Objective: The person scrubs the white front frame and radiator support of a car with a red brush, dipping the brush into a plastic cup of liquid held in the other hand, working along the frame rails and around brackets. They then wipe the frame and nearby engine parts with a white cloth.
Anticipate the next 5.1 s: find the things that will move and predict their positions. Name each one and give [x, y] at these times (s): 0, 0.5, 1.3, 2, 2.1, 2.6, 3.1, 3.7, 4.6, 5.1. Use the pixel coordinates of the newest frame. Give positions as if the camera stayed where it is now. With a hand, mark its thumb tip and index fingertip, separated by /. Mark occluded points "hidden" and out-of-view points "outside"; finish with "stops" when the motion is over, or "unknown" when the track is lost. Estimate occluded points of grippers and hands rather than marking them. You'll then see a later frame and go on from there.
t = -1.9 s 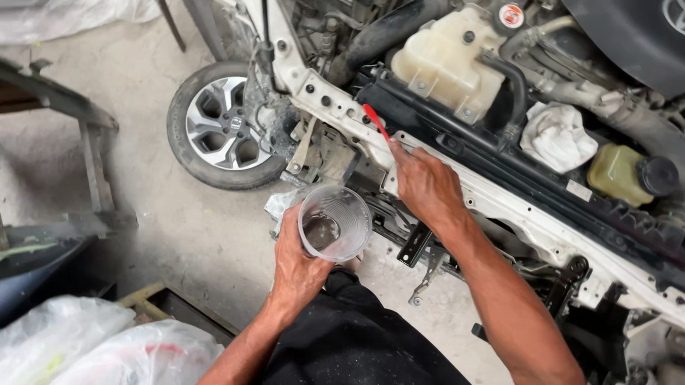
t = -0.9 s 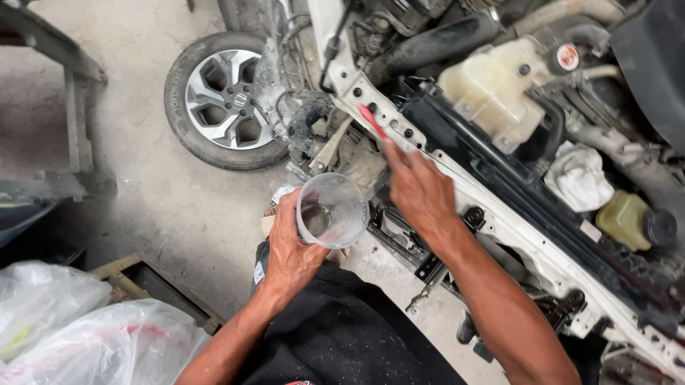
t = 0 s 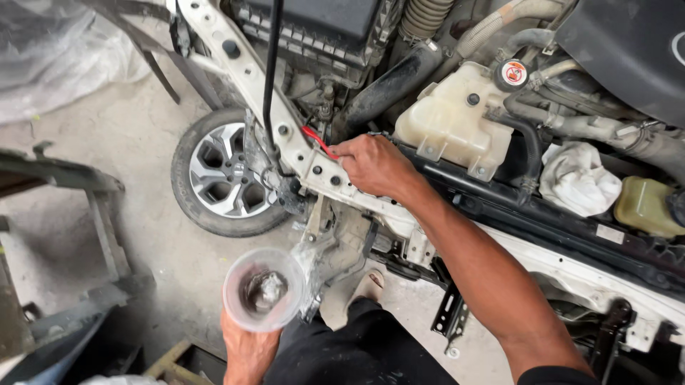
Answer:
red toothbrush: [322, 144] [259, 49] [251, 43] [239, 45] [264, 58] [245, 47] [248, 65] [337, 117] [304, 131] [367, 190]
clear plastic cup: [263, 290] [259, 281] [252, 272] [259, 278] [259, 284] [245, 278] [257, 283] [262, 277] [277, 277] [281, 283]
left hand: [292, 299]/[255, 267] [285, 281]/[243, 251] [276, 275]/[233, 248] [274, 283]/[235, 258] [273, 284]/[233, 260] [261, 282]/[217, 258] [271, 286]/[223, 259] [276, 283]/[229, 250] [284, 282]/[239, 250] [296, 287]/[254, 251]
right hand: [346, 155]/[331, 148] [270, 58]/[256, 49] [261, 51]/[254, 40] [257, 60]/[246, 45] [275, 66]/[263, 53] [256, 55]/[244, 42] [288, 93]/[265, 75] [363, 137]/[345, 123] [338, 146]/[321, 137] [395, 235]/[385, 211]

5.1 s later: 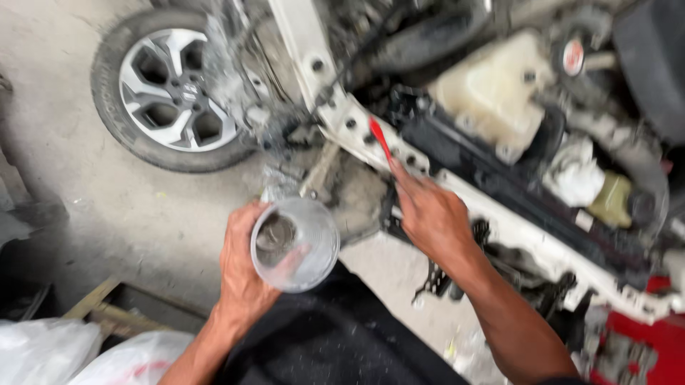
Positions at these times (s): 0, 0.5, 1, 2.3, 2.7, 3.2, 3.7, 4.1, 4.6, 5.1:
red toothbrush: [386, 150] [414, 201] [424, 211] [425, 216] [422, 224] [413, 194] [412, 199] [417, 198] [347, 145] [358, 157]
clear plastic cup: [293, 243] [302, 246] [330, 246] [346, 261] [344, 262] [333, 258] [351, 267] [333, 264] [328, 258] [319, 258]
left hand: [306, 247]/[265, 205] [323, 254]/[290, 206] [345, 260]/[326, 209] [361, 272]/[337, 224] [356, 270]/[328, 225] [346, 268]/[316, 222] [359, 275]/[331, 228] [345, 272]/[311, 229] [338, 267]/[300, 226] [328, 268]/[288, 227]
right hand: [410, 202]/[401, 175] [416, 241]/[417, 211] [442, 258]/[440, 235] [434, 268]/[435, 239] [447, 267]/[434, 233] [444, 241]/[425, 207] [440, 234]/[420, 207] [441, 232]/[418, 200] [393, 194]/[369, 158] [383, 196]/[364, 160]

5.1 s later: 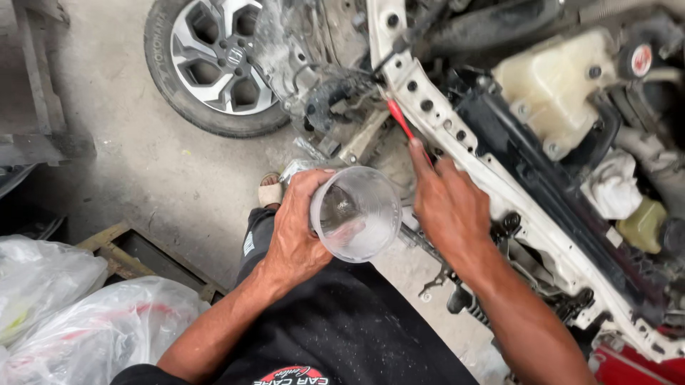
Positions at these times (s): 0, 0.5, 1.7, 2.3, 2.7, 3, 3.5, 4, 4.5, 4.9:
red toothbrush: [407, 128] [388, 124] [410, 27] outside outside outside outside outside outside [408, 7]
clear plastic cup: [355, 213] [332, 198] [287, 166] [265, 161] [253, 159] [269, 151] [287, 158] [288, 152] [280, 147] [278, 148]
left hand: [361, 225]/[332, 176] [342, 213]/[312, 159] [297, 179]/[261, 125] [280, 174]/[235, 123] [270, 170]/[223, 122] [282, 163]/[242, 114] [296, 168]/[258, 116] [296, 166]/[258, 112] [289, 161]/[249, 110] [290, 160]/[247, 107]
right hand: [424, 172]/[412, 133] [377, 174]/[391, 123] [440, 80]/[431, 67] [431, 30]/outside [426, 11]/outside outside outside outside [433, 2]/outside [442, 44]/[413, 1]

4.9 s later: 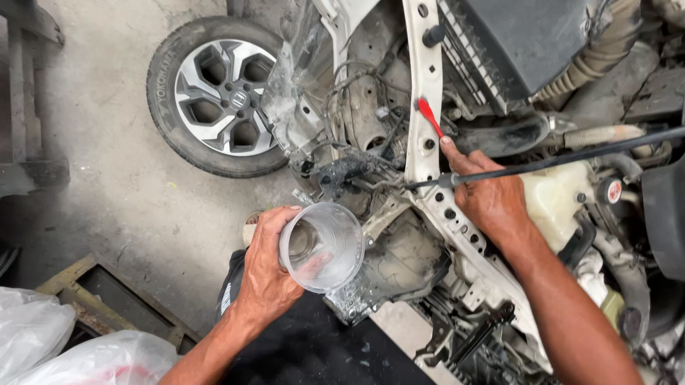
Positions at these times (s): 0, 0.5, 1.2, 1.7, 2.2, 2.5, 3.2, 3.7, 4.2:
red toothbrush: [436, 125] [439, 134] [436, 121] [433, 174] [444, 196] [455, 218] [449, 253] [449, 241] [505, 307]
clear plastic cup: [321, 247] [324, 249] [349, 269] [304, 265] [336, 272] [353, 273] [375, 291] [336, 279] [408, 320]
left hand: [329, 257]/[298, 209] [333, 262]/[305, 214] [354, 279]/[332, 233] [326, 280]/[304, 235] [352, 288]/[334, 241] [369, 289]/[352, 242] [380, 300]/[373, 252] [358, 300]/[362, 256] [411, 337]/[419, 294]
right hand: [461, 159]/[441, 123] [463, 183]/[452, 160] [462, 175]/[451, 156] [450, 203]/[437, 184] [463, 243]/[452, 220] [469, 271]/[463, 241] [450, 290]/[453, 259] [441, 290]/[444, 261] [503, 343]/[498, 314]

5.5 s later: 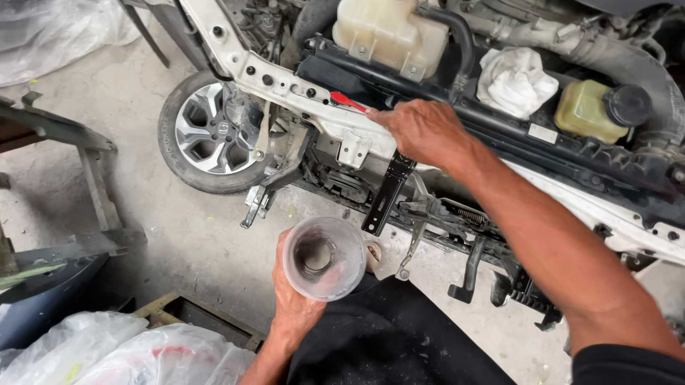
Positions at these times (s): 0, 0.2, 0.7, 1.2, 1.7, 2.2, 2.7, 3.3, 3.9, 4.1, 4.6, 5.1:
red toothbrush: [356, 105] [376, 108] [382, 110] [347, 110] [358, 103] [353, 113] [328, 91] [318, 93] [350, 112] [344, 123] [343, 134] [405, 162]
clear plastic cup: [323, 258] [312, 262] [301, 261] [312, 261] [295, 254] [298, 248] [315, 247] [298, 237] [298, 239] [302, 235] [320, 238] [317, 242]
left hand: [345, 267]/[310, 229] [336, 268]/[296, 228] [324, 263]/[286, 229] [330, 265]/[293, 229] [320, 259]/[281, 225] [314, 252]/[277, 219] [329, 255]/[295, 220] [314, 246]/[273, 213] [313, 248]/[275, 214] [315, 245]/[277, 210] [331, 249]/[296, 212] [328, 255]/[298, 213]
right hand: [413, 123]/[379, 115] [418, 112]/[383, 110] [432, 112]/[391, 111] [421, 117]/[373, 112] [411, 120]/[374, 111] [386, 124]/[360, 112] [374, 111]/[348, 99] [361, 117]/[336, 105] [388, 141]/[363, 123] [383, 152]/[356, 130] [382, 168]/[356, 140] [423, 185]/[409, 169]

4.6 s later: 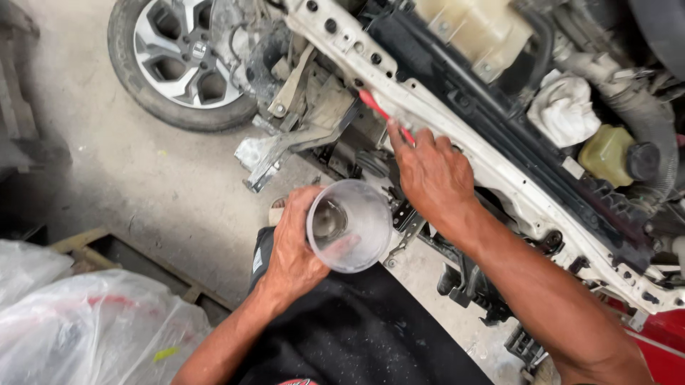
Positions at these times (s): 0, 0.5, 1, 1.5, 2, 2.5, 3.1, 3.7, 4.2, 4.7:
red toothbrush: [383, 113] [437, 160] [438, 195] [518, 244] [521, 251] [586, 301] [558, 267] [619, 311] [645, 295] [629, 301]
clear plastic cup: [348, 226] [343, 229] [345, 221] [325, 226] [380, 245] [465, 296] [491, 315] [522, 341] [522, 334] [521, 347]
left hand: [356, 239]/[327, 192] [350, 244]/[328, 194] [357, 243]/[343, 191] [345, 246]/[339, 198] [393, 270]/[394, 223] [476, 316]/[476, 273] [499, 335]/[500, 292] [531, 359]/[533, 306] [527, 355]/[530, 304] [526, 362]/[531, 313]
right hand: [415, 162]/[396, 124] [450, 189]/[438, 168] [463, 244]/[457, 206] [520, 282]/[518, 251] [514, 296]/[526, 265] [584, 334]/[587, 310] [567, 311]/[569, 287] [614, 335]/[621, 312] [628, 336]/[632, 313] [628, 328]/[627, 307]

